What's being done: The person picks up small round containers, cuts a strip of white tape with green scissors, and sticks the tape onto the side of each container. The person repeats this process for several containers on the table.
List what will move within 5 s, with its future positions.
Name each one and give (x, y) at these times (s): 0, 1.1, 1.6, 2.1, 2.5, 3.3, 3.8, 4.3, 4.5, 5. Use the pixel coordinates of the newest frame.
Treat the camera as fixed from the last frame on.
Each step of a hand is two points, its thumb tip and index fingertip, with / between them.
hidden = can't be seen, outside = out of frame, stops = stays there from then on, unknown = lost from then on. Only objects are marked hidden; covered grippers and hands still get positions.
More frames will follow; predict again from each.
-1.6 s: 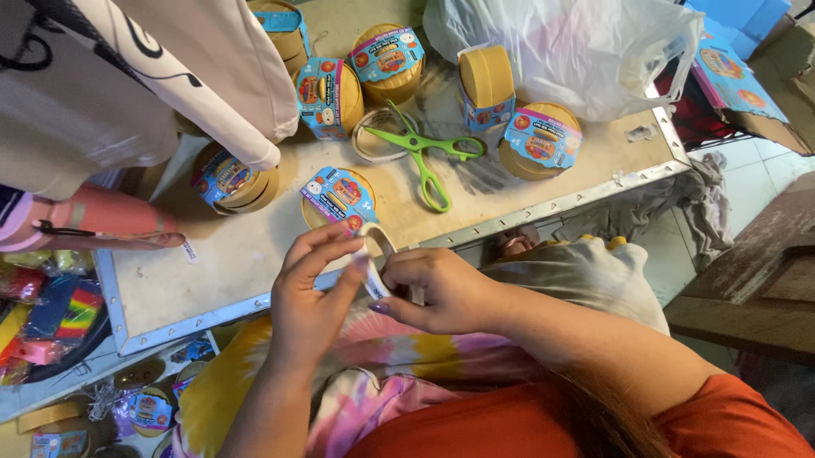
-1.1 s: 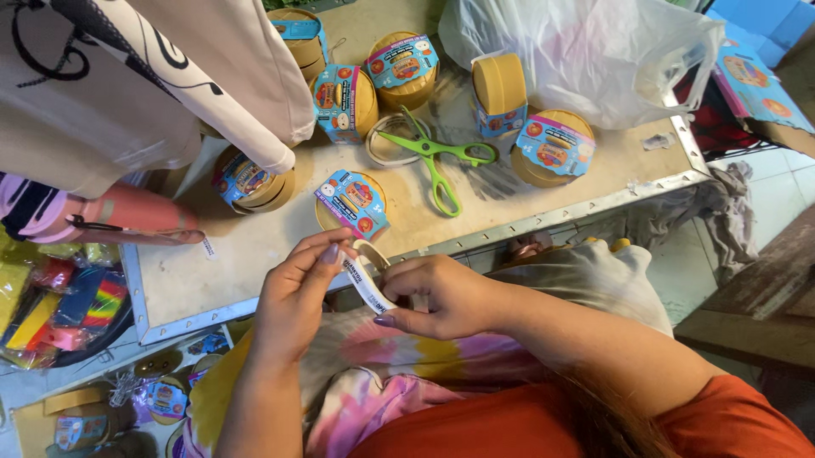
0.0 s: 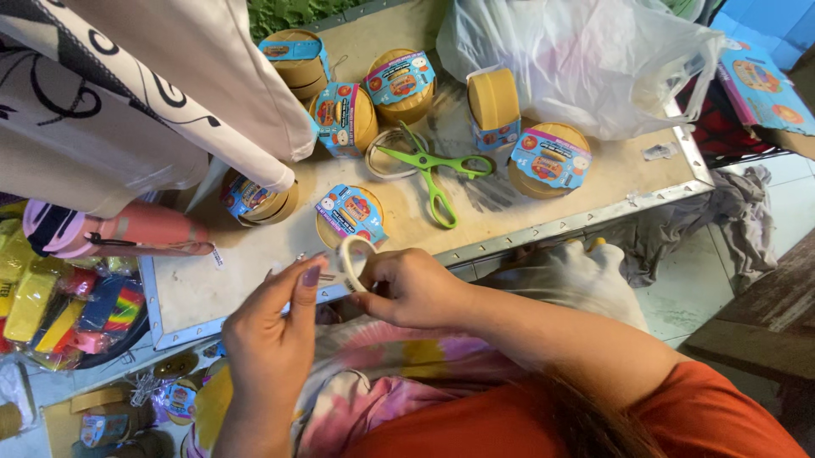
white printed tape roll: (357, 265) (327, 347) (295, 410) outside outside outside outside outside outside outside
green scissors: (427, 164) (427, 164) (434, 185) (460, 358) (551, 377) outside outside outside outside outside
left hand: (313, 271)/(314, 258) (272, 327)/(287, 293) (250, 386)/(267, 333) outside/(277, 437) outside outside outside (429, 457)/(464, 453) outside (420, 435)/(446, 443)
right hand: (361, 304)/(369, 297) (454, 211)/(452, 156) (464, 214)/(465, 186) (560, 412)/(476, 296) outside/(544, 306) outside/(626, 403) outside outside outside outside

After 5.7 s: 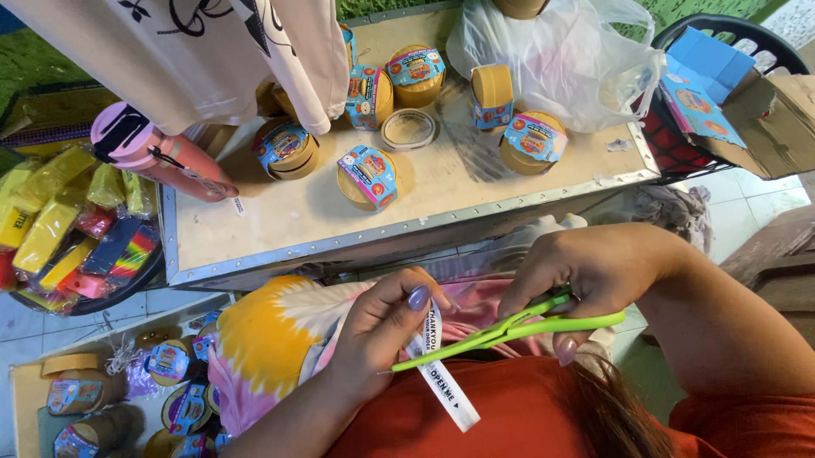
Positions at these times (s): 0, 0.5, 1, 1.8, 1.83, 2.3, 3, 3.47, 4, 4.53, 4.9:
white printed tape roll: (444, 388) (429, 379) (427, 327) (373, 205) (372, 202) (362, 178) (334, 181) (315, 183) stops
green scissors: (500, 333) (496, 343) (487, 273) (442, 153) (439, 153) (422, 149) stops
round tan container with blue label: (367, 176) (367, 176) (367, 176) (367, 176) (367, 176) (367, 176) (367, 176) (384, 174) (399, 188) (410, 179) (402, 176)
short strip of white printed tape: hidden hidden (417, 286) (366, 176) (367, 176) (372, 175) (397, 171) (402, 162) (418, 131) (450, 132) (439, 134)
left hand: (422, 298)/(441, 308) (411, 287)/(432, 295) (399, 268)/(419, 267) (351, 193)/(361, 164) (351, 191)/(360, 163) (353, 184)/(362, 157) (340, 179)/(329, 158) (408, 206)/(372, 134) (417, 224)/(365, 145) (418, 211)/(386, 161) (423, 225)/(372, 156)
right hand: (568, 368)/(510, 342) (578, 407)/(506, 346) (535, 330)/(499, 300) (449, 177)/(460, 157) (447, 170)/(457, 156) (385, 186)/(385, 190) (402, 170)/(402, 173) (414, 169)/(410, 164) (414, 167)/(419, 151) (428, 174)/(447, 147) (448, 169)/(437, 147)

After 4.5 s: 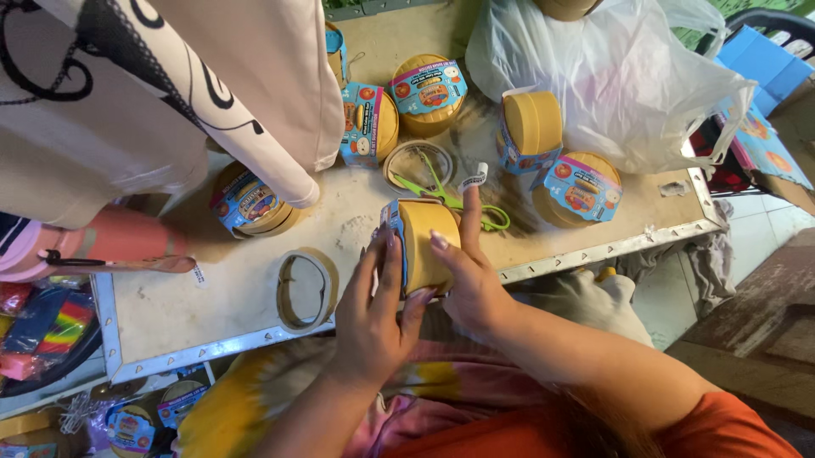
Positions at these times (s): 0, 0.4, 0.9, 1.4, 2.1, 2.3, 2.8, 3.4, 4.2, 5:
round tan container with blue label: (422, 247) (411, 245) (378, 249) (382, 258) stops
short strip of white printed tape: (475, 177) (462, 183) (412, 193) (389, 265) (391, 268) (397, 270) stops
left hand: (431, 293)/(392, 229) (437, 307)/(372, 225) (387, 287)/(349, 227) (389, 302)/(342, 245) (391, 303)/(373, 267) (390, 305)/(382, 265) stops
right hand: (445, 240)/(466, 189) (478, 247)/(454, 190) (434, 233)/(425, 200) (396, 268)/(388, 272) (397, 266)/(394, 273) (399, 262)/(397, 273) stops

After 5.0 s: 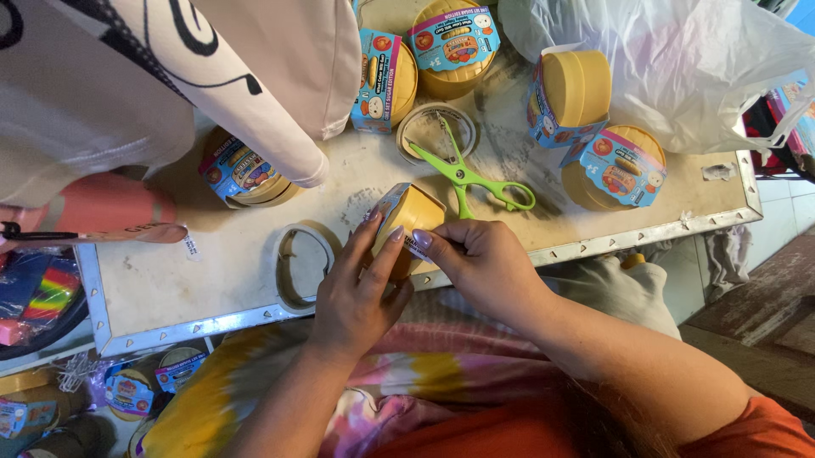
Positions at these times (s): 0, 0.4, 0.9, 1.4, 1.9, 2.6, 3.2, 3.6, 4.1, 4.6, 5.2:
green scissors: (460, 174) (460, 174) (460, 174) (460, 174) (460, 174) (460, 174) (460, 174) (460, 174) (456, 217) (467, 333) (431, 336)
round tan container with blue label: (406, 225) (408, 225) (408, 224) (409, 226) (407, 225) (419, 216) (422, 225) (422, 232) (415, 242) (413, 258) (413, 259)
short strip of white printed tape: (415, 247) (416, 247) (417, 247) (409, 242) (404, 235) (410, 224) (428, 232) (442, 232) (432, 244) (426, 267) (424, 271)
left hand: (408, 282)/(398, 232) (410, 284)/(401, 231) (410, 283)/(401, 231) (406, 280)/(401, 225) (402, 269)/(397, 223) (398, 258)/(397, 205) (410, 258)/(380, 182) (413, 261)/(401, 177) (391, 261)/(401, 180) (390, 265)/(408, 191) (395, 267)/(405, 194)
right hand: (419, 241)/(421, 246) (420, 240)/(419, 244) (420, 239)/(419, 245) (420, 248)/(427, 258) (421, 251)/(459, 272) (427, 237)/(445, 151) (483, 223)/(506, 186) (472, 234)/(496, 161) (502, 229)/(512, 195) (518, 325)/(522, 249) (491, 305)/(492, 247)

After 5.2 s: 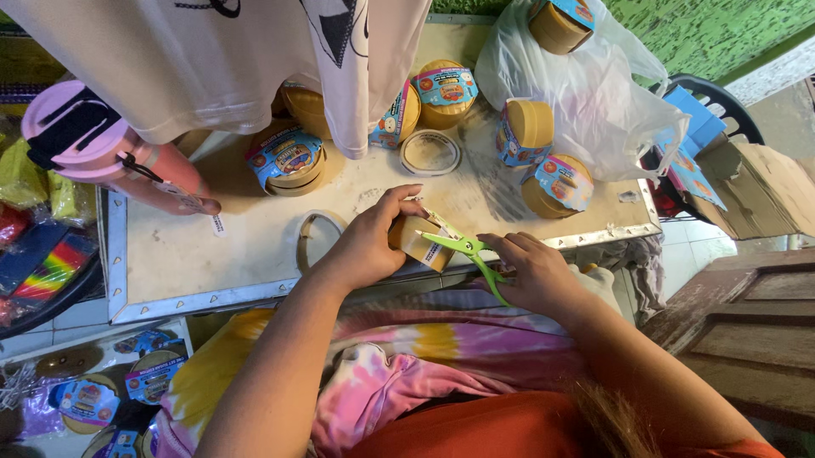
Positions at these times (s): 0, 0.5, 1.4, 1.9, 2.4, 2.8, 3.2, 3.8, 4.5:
green scissors: (469, 247) (477, 241) (474, 250) (474, 254) (471, 250) (471, 250) (516, 228) (519, 192) (503, 204)
short strip of white printed tape: (432, 251) (431, 251) (431, 253) (430, 254) (430, 256) (430, 255) (436, 250) (428, 232) (430, 231)
left hand: (407, 251)/(418, 189) (405, 251)/(421, 193) (404, 252)/(423, 196) (405, 253)/(423, 198) (408, 255)/(423, 200) (408, 254)/(423, 199) (407, 252)/(428, 199) (407, 250)/(433, 211) (413, 255)/(433, 205)
right hand: (480, 284)/(480, 236) (479, 284)/(486, 231) (480, 285)/(479, 243) (479, 289)/(479, 248) (475, 284)/(474, 245) (473, 284)/(476, 244) (488, 256)/(497, 225) (493, 231)/(534, 201) (505, 243)/(511, 230)

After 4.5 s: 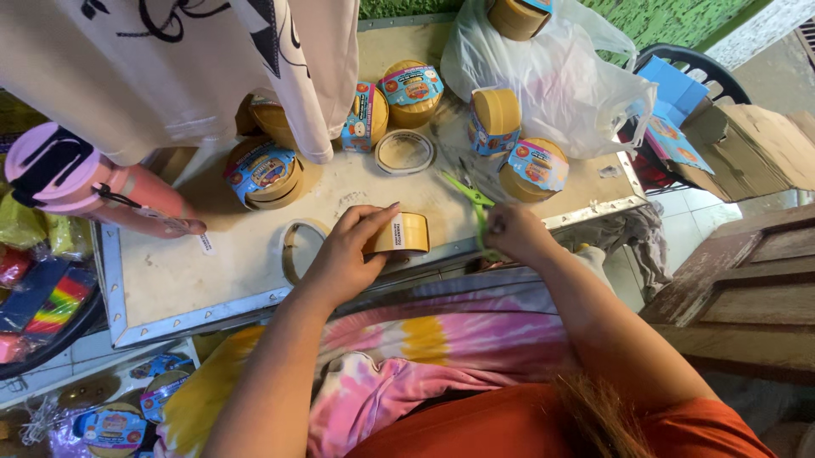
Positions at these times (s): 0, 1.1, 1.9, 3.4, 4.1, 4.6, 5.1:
white printed tape roll: (306, 251) (305, 253) (392, 258) (415, 208) (417, 218) (449, 302) (452, 331)
green scissors: (478, 198) (478, 192) (478, 192) (478, 192) (478, 192) (480, 220) (507, 218)
round tan container with blue label: (399, 233) (400, 215) stops
left hand: (386, 258)/(398, 207) (301, 258)/(259, 257) (382, 268)/(393, 281) (368, 212)/(364, 206) (389, 170)/(379, 154) (418, 230)/(411, 211) (431, 269)/(432, 246)
right hand: (485, 236)/(491, 223) (454, 252)/(452, 234) (409, 243)/(395, 195) (414, 216)/(422, 217) (468, 253)/(484, 210) (485, 264)/(503, 214) (516, 251)/(510, 234)

